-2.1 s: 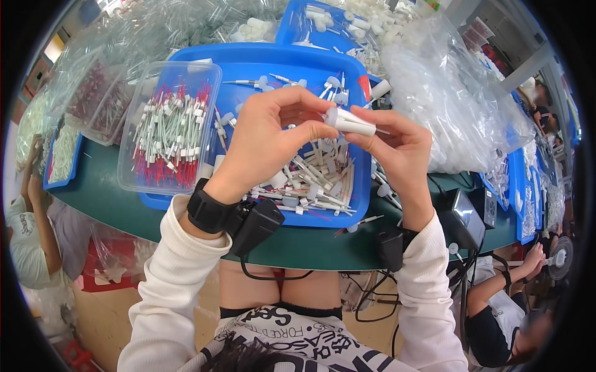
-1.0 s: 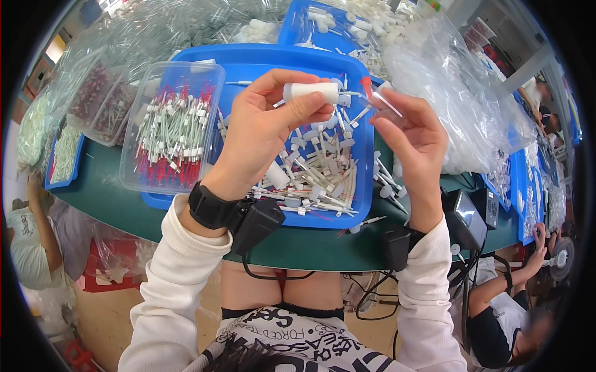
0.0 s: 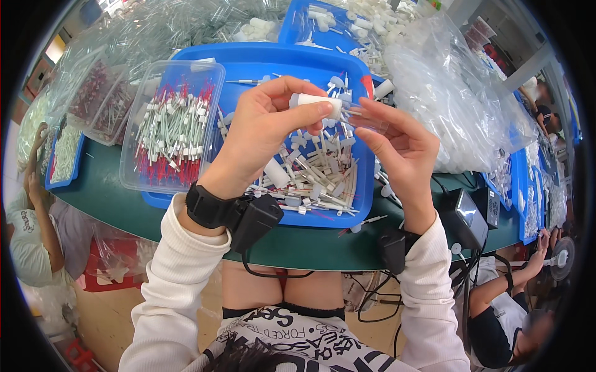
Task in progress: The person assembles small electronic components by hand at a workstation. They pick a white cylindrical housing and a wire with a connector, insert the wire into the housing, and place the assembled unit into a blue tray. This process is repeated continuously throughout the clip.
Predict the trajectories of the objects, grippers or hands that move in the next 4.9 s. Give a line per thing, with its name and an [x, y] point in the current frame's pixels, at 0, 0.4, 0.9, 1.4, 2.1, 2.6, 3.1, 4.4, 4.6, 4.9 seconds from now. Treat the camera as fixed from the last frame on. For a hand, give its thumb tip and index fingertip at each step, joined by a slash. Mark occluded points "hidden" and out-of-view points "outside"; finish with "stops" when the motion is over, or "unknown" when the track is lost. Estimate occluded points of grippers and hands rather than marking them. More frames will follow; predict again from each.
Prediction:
white cylindrical housing: [319, 106] [337, 98] [349, 112] [357, 117] [363, 124] [364, 130] [367, 131] [361, 130] [358, 126] [377, 132]
grey-capped wire connector: [294, 101] [313, 92] [326, 106] [335, 112] [341, 116] [344, 123] [343, 123] [340, 124] [342, 119] [381, 110]
clear tube: [364, 117] [372, 108] [376, 118] [381, 123] [388, 134] [389, 137] [391, 140] hidden hidden hidden
left hand: [322, 109]/[326, 96] [319, 102]/[325, 82] [322, 120]/[329, 95] [325, 123]/[336, 100] [331, 129]/[340, 107] [326, 132]/[341, 111] [327, 134]/[338, 110] [319, 128]/[333, 117] [320, 125]/[334, 103] [334, 119]/[327, 66]
right hand: [361, 134]/[362, 104] [369, 128]/[370, 99] [360, 124]/[359, 100] [357, 129]/[359, 106] [353, 133]/[358, 107] [353, 136]/[362, 111] [347, 141]/[357, 116] [349, 138]/[353, 113] [347, 133]/[348, 113] [407, 105]/[364, 133]

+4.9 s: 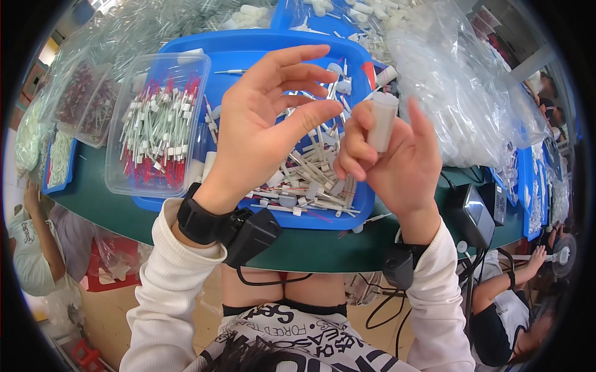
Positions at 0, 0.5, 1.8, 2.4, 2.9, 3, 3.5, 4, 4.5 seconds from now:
white cylindrical housing: [382, 125] [398, 141] [356, 150] [352, 137] [338, 95] [336, 95] [271, 53] [256, 92] hidden
grey-capped wire connector: [386, 100] [403, 125] [361, 126] [349, 112] [314, 79] [312, 77] [241, 45] hidden hidden
clear tube: hidden hidden hidden hidden [364, 114] [364, 114] [302, 61] hidden hidden
left hand: [332, 110]/[324, 50] [339, 120]/[340, 81] [348, 147]/[360, 121] [346, 132]/[361, 113] [326, 101]/[327, 67] [327, 98]/[327, 64] [264, 55]/[253, 25] [267, 82]/[255, 29] [282, 66]/[304, 70]
right hand: [415, 94]/[367, 125] [425, 115]/[401, 155] [395, 104]/[335, 159] [391, 107]/[329, 131] [364, 119]/[358, 108] [363, 119]/[355, 108] [380, 105]/[376, 98] [346, 133]/[353, 116] [353, 80]/[361, 53]

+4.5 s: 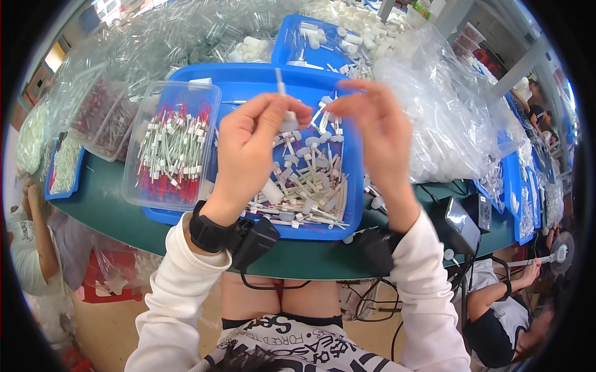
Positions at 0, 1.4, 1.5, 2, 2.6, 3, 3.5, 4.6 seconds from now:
white cylindrical housing: hidden [383, 120] [382, 120] [365, 126] [353, 124] [350, 131] [322, 118] [315, 120]
grey-capped wire connector: [287, 113] [318, 123] [316, 121] [314, 124] [316, 115] [323, 128] [297, 117] [289, 121]
left hand: [285, 101]/[303, 105] [313, 133]/[318, 110] [311, 132]/[315, 112] [311, 133]/[313, 109] [311, 130]/[305, 111] [314, 140]/[313, 124] [309, 129]/[303, 106] [315, 128]/[315, 110]
right hand: [343, 112]/[350, 88] [379, 117]/[385, 103] [372, 130]/[372, 106] [359, 135]/[357, 121] [355, 133]/[354, 124] [354, 137]/[351, 124] [341, 94]/[336, 88] [347, 145]/[350, 109]

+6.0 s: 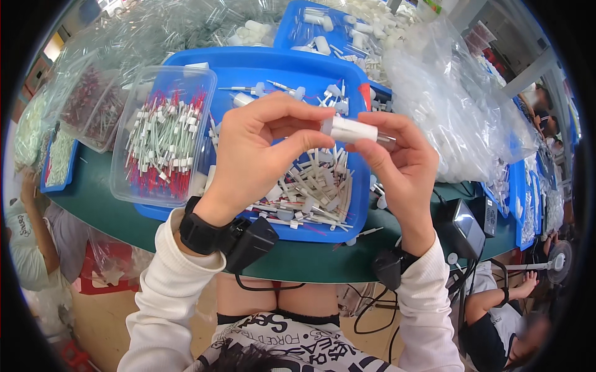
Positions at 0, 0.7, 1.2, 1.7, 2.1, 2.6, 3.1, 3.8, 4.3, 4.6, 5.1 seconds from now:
white cylindrical housing: [355, 131] [355, 143] [357, 138] [362, 148] [360, 147] [360, 146] [365, 149] [357, 138] [385, 168] [376, 165] [390, 166]
grey-capped wire connector: [327, 126] [331, 137] [332, 127] [335, 142] [335, 133] [337, 137] [344, 136] [354, 126] [390, 152] [379, 143] [392, 154]
clear tube: [386, 140] [381, 153] [386, 155] [390, 157] [386, 165] [385, 158] hidden hidden hidden hidden hidden
left hand: [322, 139]/[327, 118] [315, 144]/[332, 123] [321, 143]/[328, 113] [321, 159]/[330, 133] [325, 154]/[331, 118] [319, 145]/[332, 130] [327, 145]/[338, 125] [337, 146]/[339, 83] [335, 147]/[343, 113] [335, 146]/[343, 116] [334, 147]/[341, 124]
right hand: [360, 143]/[362, 117] [350, 156]/[354, 128] [352, 155]/[360, 125] [351, 161]/[359, 132] [350, 164]/[359, 136] [348, 162]/[356, 128] [349, 158]/[366, 125] [365, 150]/[342, 137] [402, 131]/[389, 175] [398, 118]/[375, 164] [396, 133]/[392, 177]

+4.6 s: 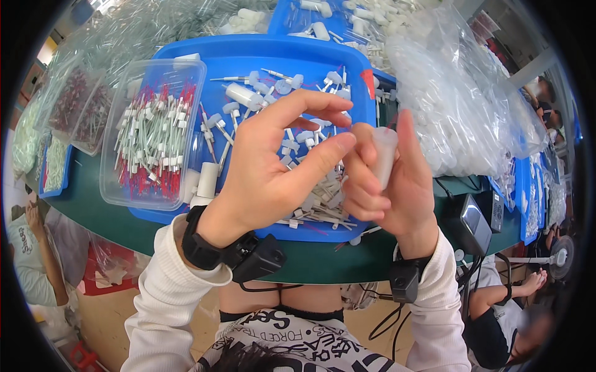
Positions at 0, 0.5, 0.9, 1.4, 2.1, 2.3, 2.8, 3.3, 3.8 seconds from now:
white cylindrical housing: [382, 160] [398, 161] [379, 156] [374, 156] [354, 162] [354, 158] [355, 164] [362, 117] [260, 108]
grey-capped wire connector: [386, 136] [399, 148] [384, 138] [383, 134] [358, 143] [353, 135] [350, 142] [327, 111] [248, 85]
clear tube: hidden hidden hidden hidden hidden hidden hidden [397, 123] [273, 133]
left hand: [337, 140]/[345, 106] [336, 141]/[342, 115] [337, 137]/[340, 114] [339, 131]/[341, 117] [343, 157]/[353, 129] [341, 154]/[355, 129] [344, 161]/[355, 131] [331, 133]/[334, 89] [256, 94]/[242, 42]
right hand: [406, 108]/[381, 160] [403, 125]/[400, 174] [402, 107]/[384, 158] [399, 114]/[360, 141] [394, 120]/[334, 155] [401, 117]/[319, 150] [371, 130]/[338, 172] [406, 134]/[400, 117] [413, 92]/[394, 89]

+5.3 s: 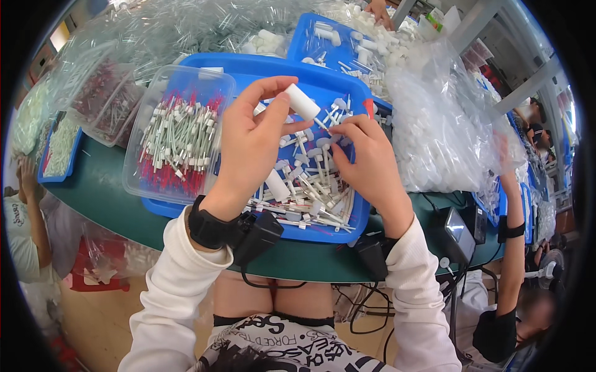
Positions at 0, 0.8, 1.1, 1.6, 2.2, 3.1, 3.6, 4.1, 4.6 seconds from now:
white cylindrical housing: [301, 101] [316, 117] [319, 127] [320, 133] [326, 139] [333, 131] [304, 113] [309, 128] [331, 138]
grey-capped wire connector: [331, 134] [367, 145] [365, 146] [359, 140] [353, 147] [357, 138] [329, 115] [291, 137] [307, 140]
clear tube: hidden hidden hidden hidden hidden hidden hidden [348, 84] [377, 144]
left hand: [284, 91]/[295, 82] [311, 126]/[317, 103] [302, 124]/[320, 114] [301, 134]/[317, 121] [309, 143]/[318, 129] [333, 138]/[334, 117] [314, 120]/[311, 99] [317, 136]/[319, 116] [336, 143]/[341, 123]
right hand: [338, 145]/[339, 133] [378, 162]/[370, 140] [376, 161]/[367, 140] [372, 139]/[353, 144] [356, 149]/[355, 134] [347, 152]/[354, 124] [326, 61]/[313, 49] [356, 93]/[351, 78] [371, 159]/[367, 128]

